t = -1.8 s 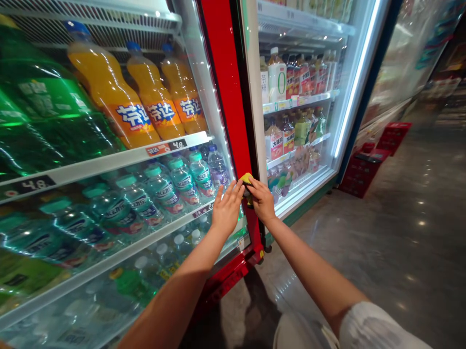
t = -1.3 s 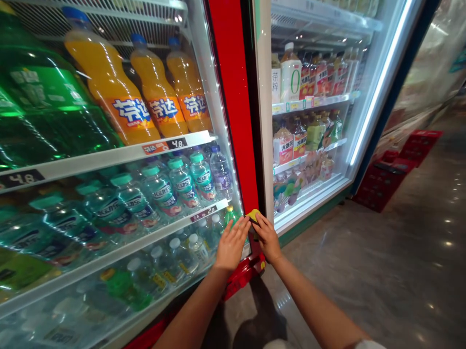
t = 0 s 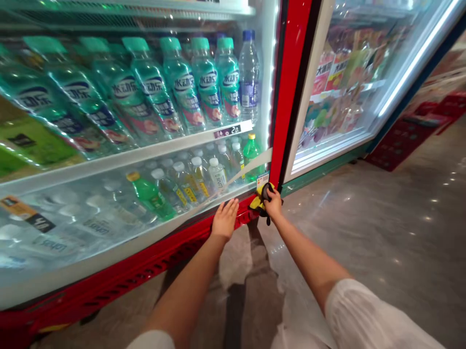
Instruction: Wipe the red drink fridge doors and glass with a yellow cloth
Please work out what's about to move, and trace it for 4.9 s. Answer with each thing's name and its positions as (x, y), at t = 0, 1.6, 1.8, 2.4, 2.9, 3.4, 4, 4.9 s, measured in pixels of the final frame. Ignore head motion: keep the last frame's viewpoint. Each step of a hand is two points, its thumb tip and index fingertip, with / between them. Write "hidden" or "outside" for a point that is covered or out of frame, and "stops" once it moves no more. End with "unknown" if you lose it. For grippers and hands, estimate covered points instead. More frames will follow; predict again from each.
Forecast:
yellow and black cloth: (263, 198) hidden outside outside outside hidden hidden hidden
left hand: (231, 218)/(241, 203) outside outside outside outside unknown

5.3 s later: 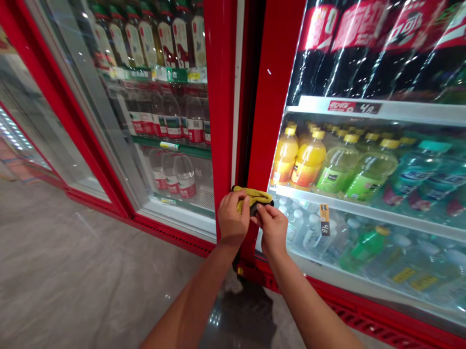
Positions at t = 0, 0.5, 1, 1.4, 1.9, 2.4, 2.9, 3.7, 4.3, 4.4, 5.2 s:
yellow and black cloth: (252, 199) (247, 189) (241, 189) (232, 145) outside outside outside outside hidden hidden hidden
left hand: (247, 200)/(249, 198) (247, 174)/(246, 175) (236, 170)/(238, 178) (209, 155)/(219, 139) (233, 53)/outside (244, 40)/outside outside outside unknown
right hand: (256, 205)/(258, 215) (249, 185)/(250, 191) (245, 176)/(245, 177) (239, 142)/(235, 136) outside outside outside outside unknown

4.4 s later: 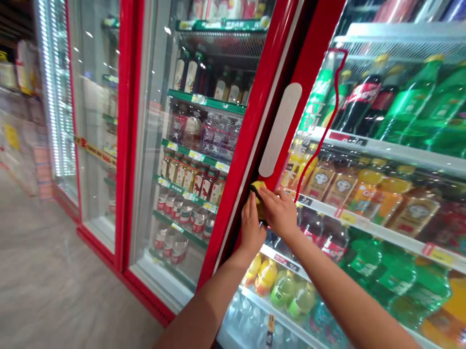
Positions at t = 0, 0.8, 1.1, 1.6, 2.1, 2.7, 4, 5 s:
yellow and black cloth: (258, 194) (254, 162) (256, 73) outside outside outside outside outside
left hand: (258, 224)/(253, 194) (251, 185)/(253, 166) (246, 122)/(249, 100) (277, 72)/(276, 30) outside outside outside (247, 17)/outside
right hand: (263, 203)/(255, 191) (262, 165)/(252, 159) (260, 81)/(250, 75) outside outside outside outside outside

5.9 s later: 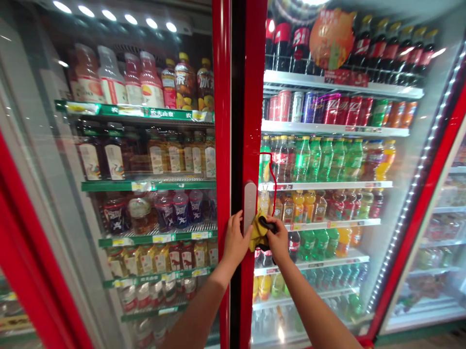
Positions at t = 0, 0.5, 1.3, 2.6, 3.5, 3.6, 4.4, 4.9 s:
yellow and black cloth: (261, 232) (268, 232) (282, 233) outside hidden hidden hidden hidden
red-framed glass fridge door: (339, 189) (339, 189) (344, 193) (383, 215) outside outside (416, 291) (451, 306)
left hand: (248, 226)/(244, 211) (258, 224)/(252, 208) (268, 227)/(261, 216) (257, 301)/(245, 253) unknown

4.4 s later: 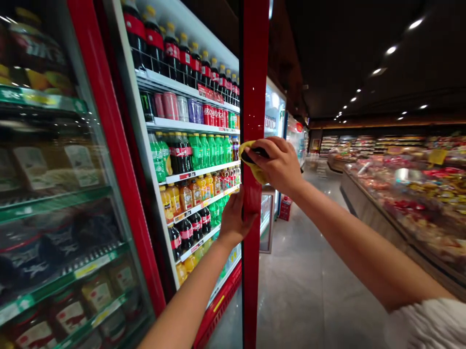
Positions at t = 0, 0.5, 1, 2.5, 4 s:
yellow and black cloth: (253, 159) (266, 159) (289, 136) outside outside
red-framed glass fridge door: (253, 194) (258, 192) (268, 190) (305, 159) (346, 170)
left hand: (255, 212)/(245, 184) (260, 213)/(258, 189) (281, 200)/(281, 169) (401, 87)/(437, 1) (414, 211)/(452, 180)
right hand: (256, 165)/(243, 154) (269, 175)/(260, 161) (295, 155)/(282, 139) outside outside

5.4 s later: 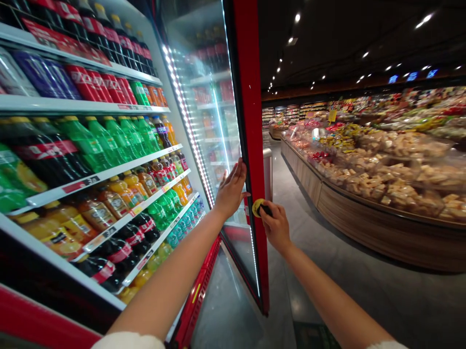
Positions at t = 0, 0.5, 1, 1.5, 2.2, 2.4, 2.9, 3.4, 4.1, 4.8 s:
yellow and black cloth: (260, 208) (269, 216) (281, 213) (288, 217) (289, 217) (293, 231) (299, 233) (299, 239) (297, 256) (298, 253)
red-framed glass fridge door: (218, 136) (225, 135) (237, 129) (241, 130) (251, 150) (257, 155) (278, 173) (276, 200) (273, 203) (273, 209)
left hand: (248, 190)/(246, 162) (257, 185)/(257, 158) (268, 178)/(269, 154) (271, 218)/(279, 205) (276, 213)/(284, 200) (282, 208)/(291, 196) (304, 208)/(303, 192) (296, 234)/(298, 223) (298, 234)/(300, 223) (302, 236)/(304, 225)
right hand: (266, 214)/(255, 207) (273, 221)/(265, 215) (281, 218)/(277, 214) (288, 221)/(284, 217) (289, 222)/(287, 215) (293, 232)/(293, 225) (298, 236)/(299, 230) (298, 242)/(297, 236) (297, 252)/(296, 246) (298, 251)/(298, 245)

